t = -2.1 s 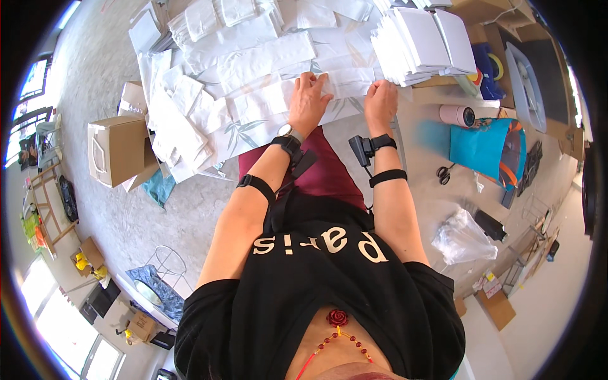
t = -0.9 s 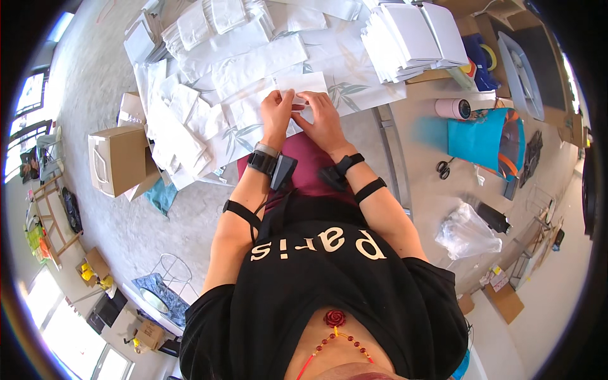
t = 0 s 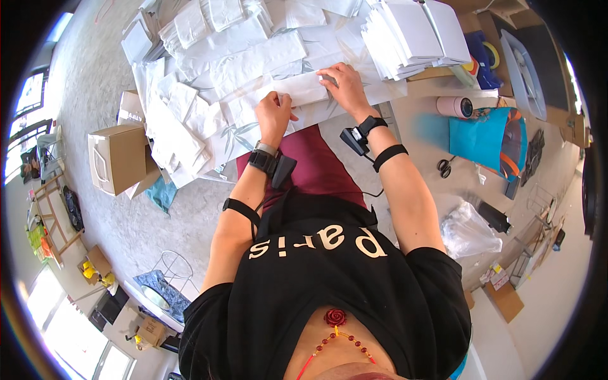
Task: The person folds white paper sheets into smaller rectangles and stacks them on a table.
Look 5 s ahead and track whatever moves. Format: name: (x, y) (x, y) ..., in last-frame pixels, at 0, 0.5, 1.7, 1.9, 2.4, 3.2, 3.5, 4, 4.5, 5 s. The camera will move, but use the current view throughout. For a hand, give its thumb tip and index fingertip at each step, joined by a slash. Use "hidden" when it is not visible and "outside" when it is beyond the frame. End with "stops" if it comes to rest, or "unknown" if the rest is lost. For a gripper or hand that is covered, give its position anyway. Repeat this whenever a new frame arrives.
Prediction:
white paper strip: (302, 89) (298, 91) (290, 94) (308, 87) (308, 87) hidden hidden hidden hidden hidden
white paper strip: hidden hidden (234, 66) (234, 65) (223, 75) (296, 84) (311, 87) stops
left hand: (288, 95)/(286, 106) (277, 102)/(272, 102) (236, 84)/(234, 84) (234, 82)/(232, 81) (236, 95)/(234, 94) (285, 85)/(277, 80) (277, 92)/(268, 86) (280, 94)/(269, 89) (273, 94)/(261, 89) (302, 114)/(290, 90)
right hand: (321, 82)/(319, 74) (321, 93)/(318, 75) (300, 80)/(305, 68) (278, 81)/(278, 83) (269, 62)/(265, 65) (359, 71)/(355, 66) (368, 70)/(368, 68) (366, 75)/(370, 69) stops

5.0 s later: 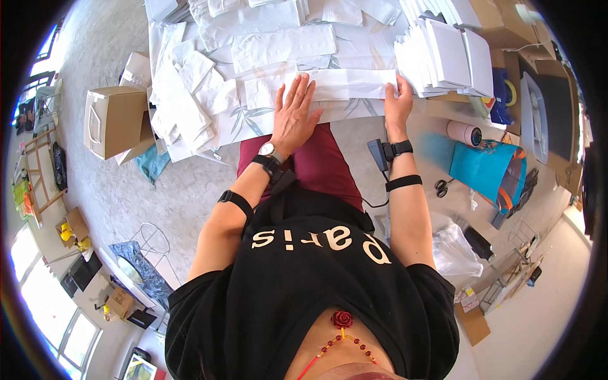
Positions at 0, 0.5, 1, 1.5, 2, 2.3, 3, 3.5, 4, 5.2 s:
white paper strip: (262, 92) (262, 92) (262, 92) (277, 91) (293, 75) (295, 75) (330, 84) (323, 84) (327, 85) (313, 85)
white paper strip: (347, 84) (346, 85) (374, 85) stops
left hand: (319, 109)/(313, 82) (324, 114)/(315, 84) (258, 102)/(244, 95) (257, 95)/(252, 95) (284, 84)/(286, 81) (282, 82)/(290, 77) (308, 72)/(319, 85) (300, 89)/(295, 73) (323, 114)/(313, 81) (308, 74)/(311, 61)
right hand: (388, 85)/(395, 76) (389, 87)/(398, 76) (342, 88)/(343, 71) (302, 95)/(299, 76) (301, 99)/(298, 78) (301, 98)/(299, 75) (341, 86)/(350, 76) (348, 89)/(352, 78) (346, 91)/(352, 77) (325, 87)/(324, 78)

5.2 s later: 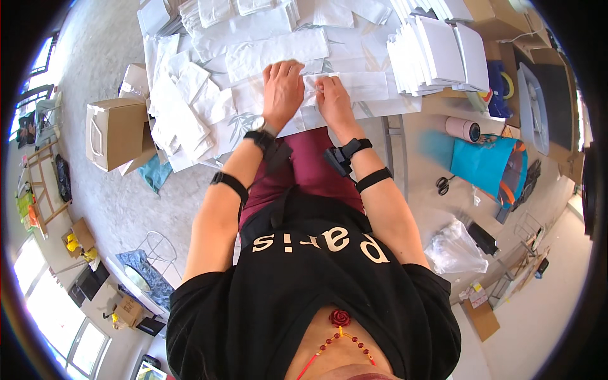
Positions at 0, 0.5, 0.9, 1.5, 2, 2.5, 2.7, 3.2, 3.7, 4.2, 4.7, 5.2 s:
white paper strip: (276, 52) (274, 53) (277, 51) (290, 48) (184, 46) (270, 91) (276, 94) (278, 96) (284, 95) stops
left hand: (302, 79)/(304, 66) (309, 60)/(307, 58) (305, 54)/(302, 52) (256, 41)/(260, 40) (177, 59)/(181, 53) (302, 103)/(300, 98) (275, 103)/(270, 97) (243, 103)/(236, 103) (247, 104)/(242, 107) stops
right hand: (320, 91)/(318, 82) (318, 93)/(318, 83) (319, 92)/(318, 84) (319, 92)/(318, 83) (314, 88)/(316, 79) (316, 80)/(310, 85) (326, 89)/(326, 87) (330, 92)/(333, 87) (336, 93)/(343, 87) stops

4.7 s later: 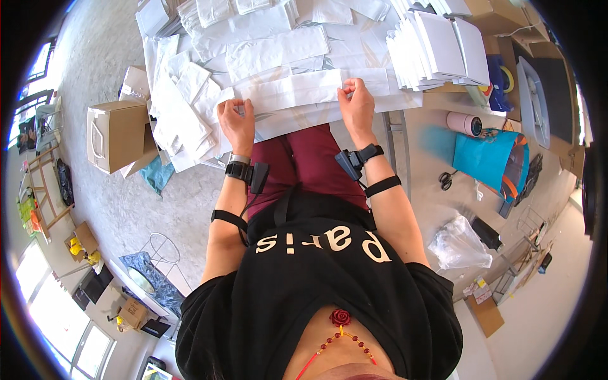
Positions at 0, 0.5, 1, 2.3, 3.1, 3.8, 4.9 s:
white paper strip: (373, 81) (373, 81) (354, 83) (358, 83) (332, 82) (324, 86) (319, 87)
white paper strip: (288, 91) (289, 91) (267, 98) stops
left hand: (248, 101)/(242, 106) (248, 100)/(242, 104) (323, 100)/(328, 79) unknown
right hand: (339, 91)/(347, 84) (341, 91)/(347, 83) (379, 87)/(386, 82) (380, 85)/(387, 80) (335, 84)/(340, 71) (352, 83)/(352, 78) (338, 88)/(336, 73)

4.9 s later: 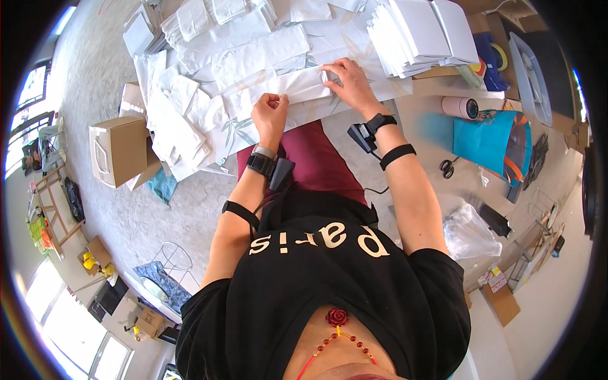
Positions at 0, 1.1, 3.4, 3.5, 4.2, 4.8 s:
white paper strip: (301, 85) (283, 90) stops
white paper strip: (261, 55) (261, 55) (260, 54) (260, 54) (255, 57) (277, 52)
left hand: (285, 96)/(279, 102) (319, 114)/(301, 81) (232, 75)/(229, 75) (233, 75)/(230, 76) (234, 64)/(231, 66) (255, 76)/(251, 75)
right hand: (325, 84)/(321, 69) (307, 108)/(312, 73) (266, 98)/(273, 99) (267, 97)/(274, 99) (265, 95)/(273, 99) (306, 35)/(301, 35)

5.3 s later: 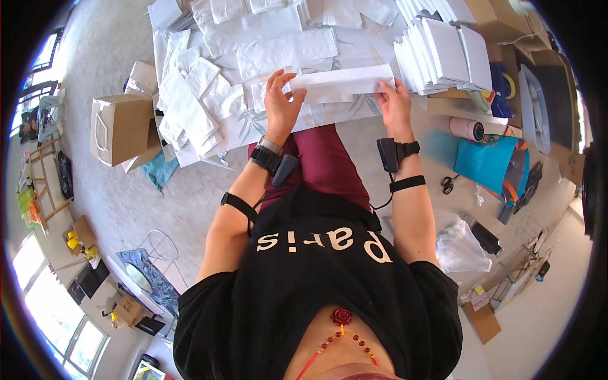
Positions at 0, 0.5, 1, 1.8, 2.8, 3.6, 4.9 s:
white paper strip: (259, 96) (259, 96) (259, 96) (259, 96) (281, 93) (296, 90) (347, 90)
white paper strip: (340, 83) (345, 88) (345, 87) (346, 87) (381, 89) stops
left hand: (302, 91)/(294, 76) (304, 108)/(299, 96) (305, 109)/(300, 100) (320, 117)/(316, 99) (258, 101)/(252, 101) (267, 90)/(268, 89) (301, 76)/(308, 80)
right hand: (381, 81)/(386, 74) (389, 86)/(388, 85) (391, 86)/(391, 86) (392, 88)/(403, 81) (305, 98)/(302, 81) (304, 100)/(300, 79) (332, 93)/(341, 75)

